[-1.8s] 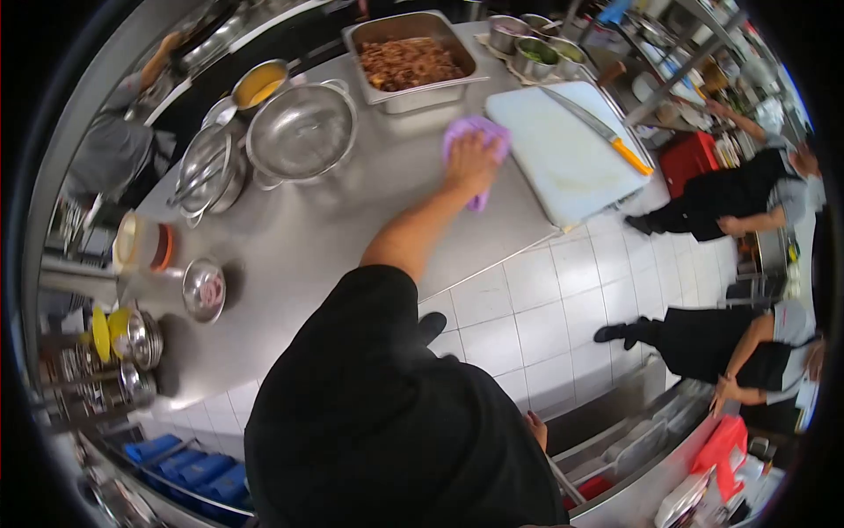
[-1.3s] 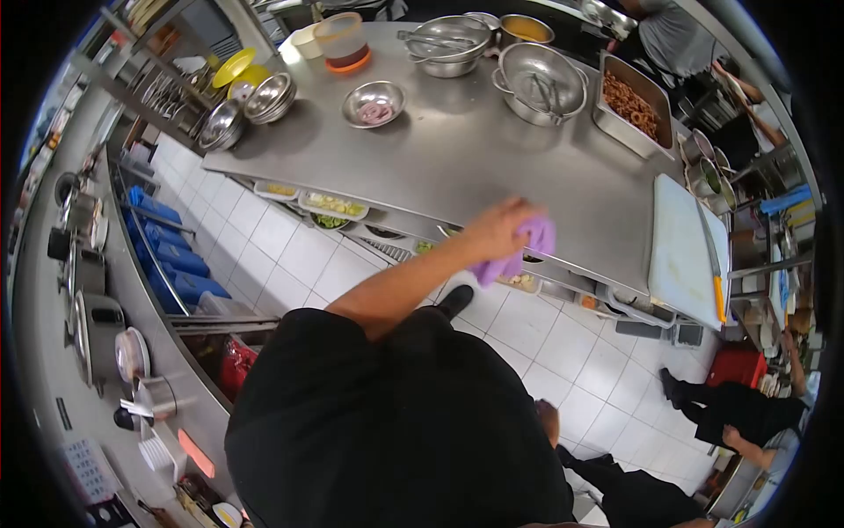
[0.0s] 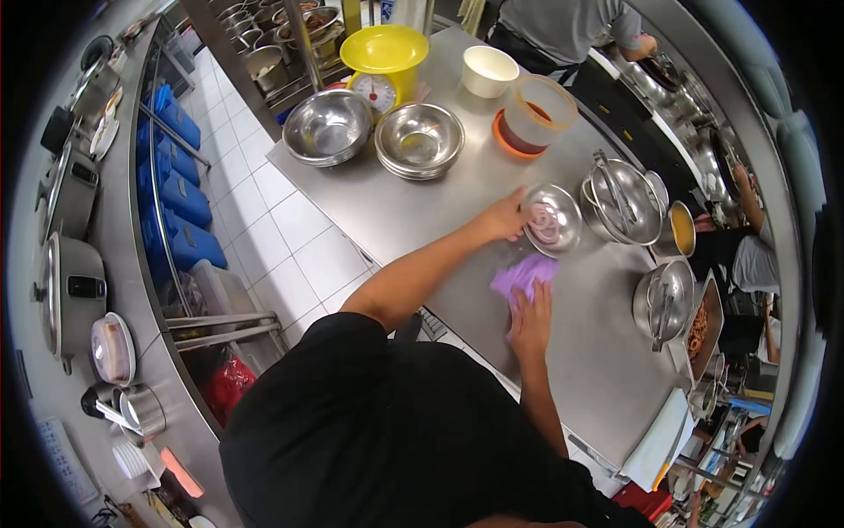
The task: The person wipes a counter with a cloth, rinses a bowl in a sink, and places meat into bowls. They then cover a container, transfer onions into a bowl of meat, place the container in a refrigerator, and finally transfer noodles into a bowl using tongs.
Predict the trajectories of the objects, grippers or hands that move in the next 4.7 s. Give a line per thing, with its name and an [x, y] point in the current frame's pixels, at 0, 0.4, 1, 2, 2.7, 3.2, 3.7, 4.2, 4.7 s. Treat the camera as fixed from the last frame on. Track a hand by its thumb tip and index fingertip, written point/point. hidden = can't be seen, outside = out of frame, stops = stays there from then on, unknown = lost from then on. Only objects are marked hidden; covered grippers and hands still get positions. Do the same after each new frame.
purple cloth: [525, 280] [495, 267] [480, 192] [520, 234] [520, 234] hidden hidden hidden hidden
small steel bowl of sliced onions: [550, 219] [563, 232] [563, 232] [563, 232] hidden hidden hidden hidden hidden
left hand: [532, 210]/[526, 191] [405, 144]/[409, 130] [360, 355]/[352, 331] [172, 337]/[169, 319] [133, 233]/[119, 236] [121, 208]/[111, 217] [123, 118]/[119, 118] [139, 102]/[131, 104] [142, 70]/[143, 72]
right hand: [516, 306]/[519, 289] [490, 292]/[490, 274] [472, 223]/[466, 206] [369, 270]/[375, 254] [211, 179]/[221, 171] [195, 136]/[206, 132] [211, 121]/[220, 120] [194, 36]/[197, 36] outside

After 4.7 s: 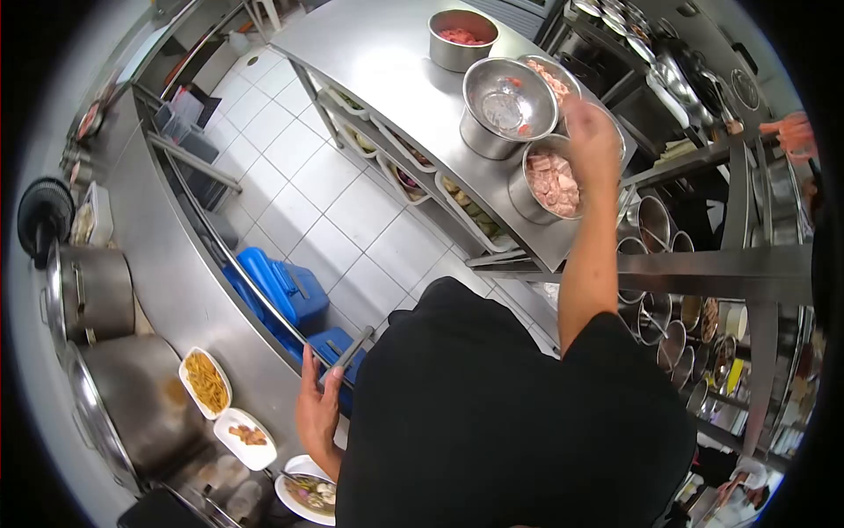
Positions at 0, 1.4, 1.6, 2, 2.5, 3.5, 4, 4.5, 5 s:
steel pot with white marinade residue: [603, 133] [266, 3] [266, 8] [244, 19] [130, 80] [99, 145] [99, 144] [97, 146] [89, 132]
pale marinated meat: hidden [250, 5] [251, 13] [235, 22] [131, 83] [101, 142] [100, 142] [98, 143] [92, 128]
shallow steel bowl: hidden hidden hidden hidden [67, 113] [64, 145] [61, 147] [94, 111] [110, 115]
left hand: [335, 371]/[304, 350] [191, 127]/[188, 129] [149, 132]/[146, 138] [135, 150]/[125, 165] [135, 145]/[122, 167] [99, 132]/[105, 145] [98, 133]/[107, 139] [103, 130]/[104, 138] [96, 117]/[91, 135]
right hand: [565, 116]/[570, 114] outside outside [247, 1]/[246, 1] [132, 65]/[130, 68] [69, 143]/[69, 145] [66, 141]/[63, 145] [102, 102]/[100, 106] [84, 128]/[80, 137]

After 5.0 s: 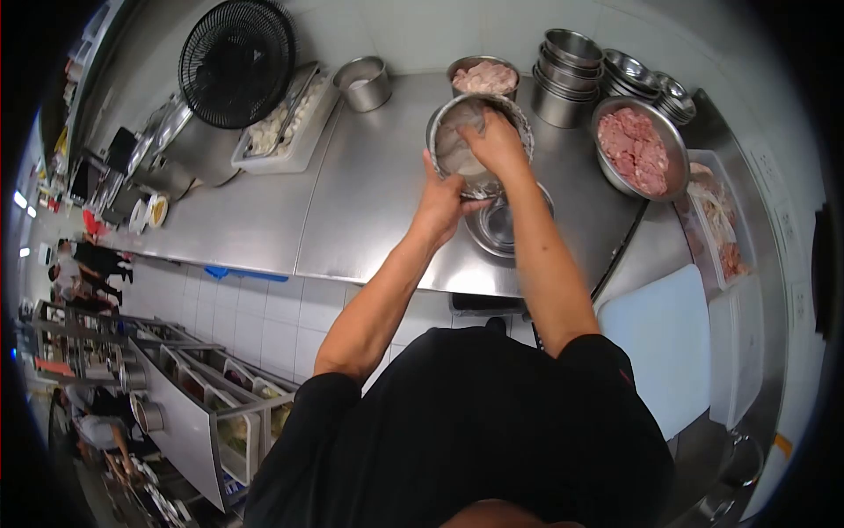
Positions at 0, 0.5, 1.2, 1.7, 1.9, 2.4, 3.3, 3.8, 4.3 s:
steel pot with white marinade residue: [477, 143] [491, 145] [515, 146] [495, 130] [499, 140] [715, 404] [675, 496] stops
pale marinated meat: [468, 156] [473, 164] [497, 210] [506, 236] [518, 230] stops
chrome tap handle: hidden hidden hidden hidden hidden [725, 501] [732, 441] [736, 432] [736, 432]
left hand: [462, 180]/[436, 151] [461, 172]/[429, 136] [474, 171]/[472, 117] [473, 155]/[474, 143] [475, 169]/[479, 159] [681, 419]/[684, 368] [664, 453]/[668, 432] [618, 462]/[619, 443] [501, 463]/[497, 452]
right hand: [458, 129]/[479, 106] [469, 168]/[473, 156] [490, 205]/[489, 194] [513, 225]/[506, 216] [556, 221]/[550, 198] [681, 439]/[693, 435] [717, 453]/[723, 450] [703, 457]/[695, 456] [674, 437]/[672, 433]

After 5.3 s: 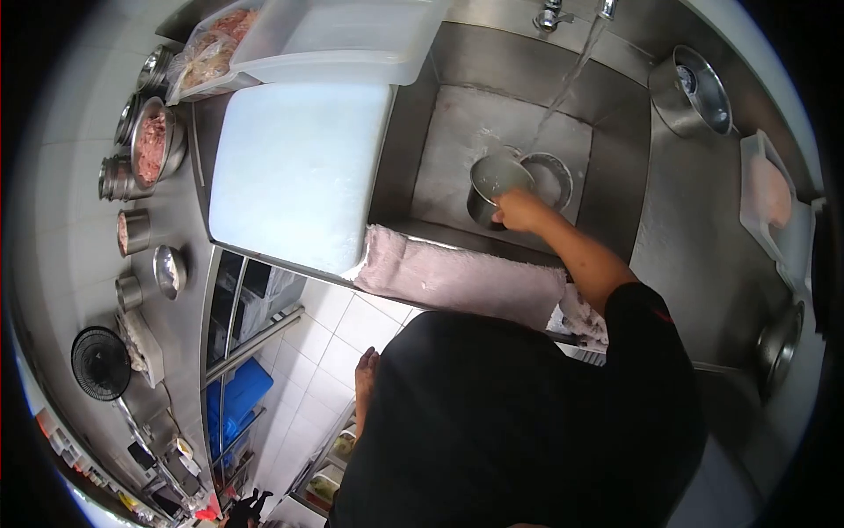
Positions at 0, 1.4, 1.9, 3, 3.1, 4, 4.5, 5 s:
steel pot with white marinade residue: [546, 181] [546, 181] [533, 182] [530, 148] [523, 146] [457, 131] stops
small steel pot: [500, 187] [465, 191] [468, 185] [468, 185] [468, 185] [470, 199] [509, 110] [463, 124]
right hand: [495, 218]/[497, 205] [481, 206]/[480, 201] [535, 211]/[533, 209] [549, 169]/[550, 167] [548, 172]/[548, 170] [495, 223]/[493, 204] [512, 137]/[522, 123] [626, 4]/[621, 11]

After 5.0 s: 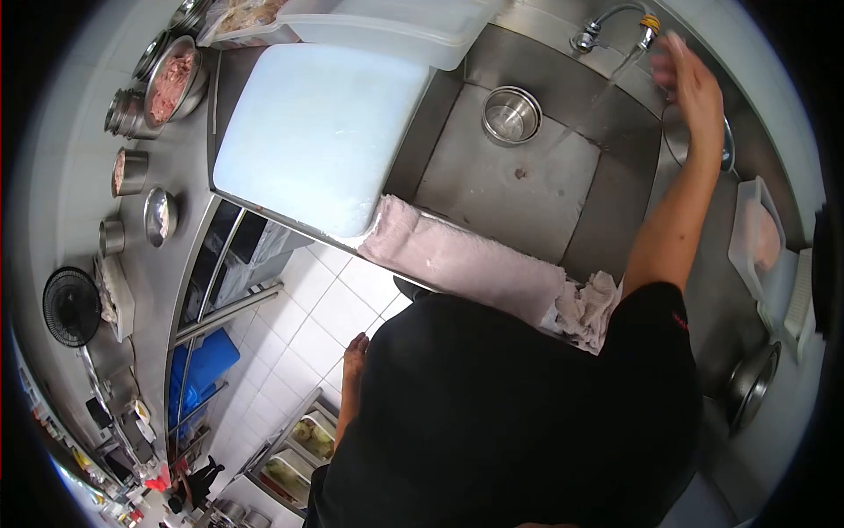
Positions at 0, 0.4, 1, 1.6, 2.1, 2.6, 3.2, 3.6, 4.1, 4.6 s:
faucet spout with yellow band: [649, 24] [585, 10] hidden hidden hidden hidden hidden hidden hidden hidden
round metal drain strainer: [520, 173] [520, 173] [520, 173] [520, 173] [520, 173] [513, 164] [521, 176] [510, 153] [204, 295] [232, 249]
left hand: [365, 339]/[363, 330] [358, 342]/[354, 337] [360, 370]/[353, 362] [363, 369]/[359, 365] [372, 370]/[364, 366] [370, 368]/[363, 364] [369, 359]/[363, 350] [355, 341]/[354, 335] [279, 332]/[282, 326] [338, 418]/[345, 417]
right hand: [663, 42]/[656, 47] [595, 21]/[596, 19] [504, 138]/[504, 136] [471, 171]/[456, 160] [475, 206]/[475, 201] [529, 163]/[536, 155] [531, 175]/[533, 170] [546, 134]/[547, 128] [249, 248]/[259, 236] [255, 222]/[256, 214]

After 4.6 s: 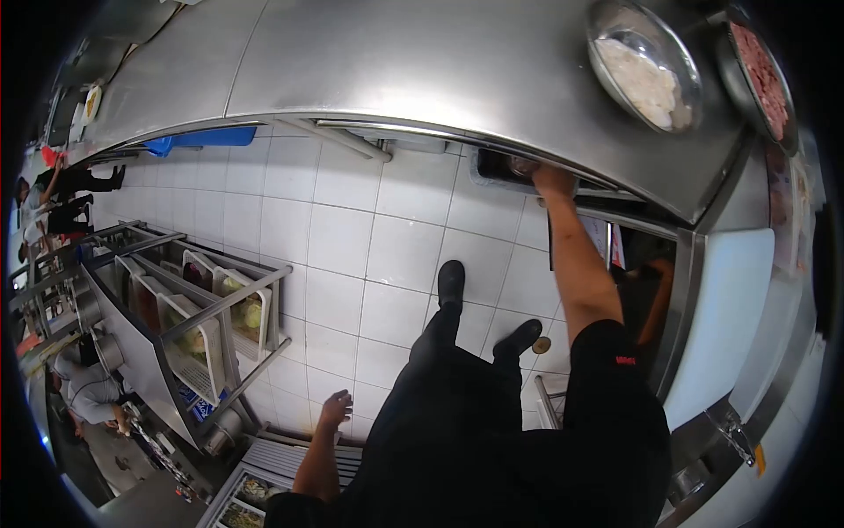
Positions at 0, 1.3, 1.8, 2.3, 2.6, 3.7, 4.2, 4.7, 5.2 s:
round metal drain strainer: [524, 165] [711, 515] [660, 460] [678, 462] stops
left hand: [349, 394]/[347, 389] [401, 333]/[395, 321] [464, 409]/[467, 391] [488, 422]/[477, 402] [486, 419]/[478, 398] [462, 406]/[455, 387] [472, 415]/[467, 396] [486, 417]/[479, 399] [473, 410]/[469, 393]
right hand: [538, 156]/[547, 150] [688, 438]/[688, 434] [651, 431]/[649, 431] [688, 400]/[684, 397] [705, 388]/[702, 384] [695, 376]/[692, 373] [692, 380]/[690, 375] [713, 400]/[707, 399] [720, 409]/[718, 405]

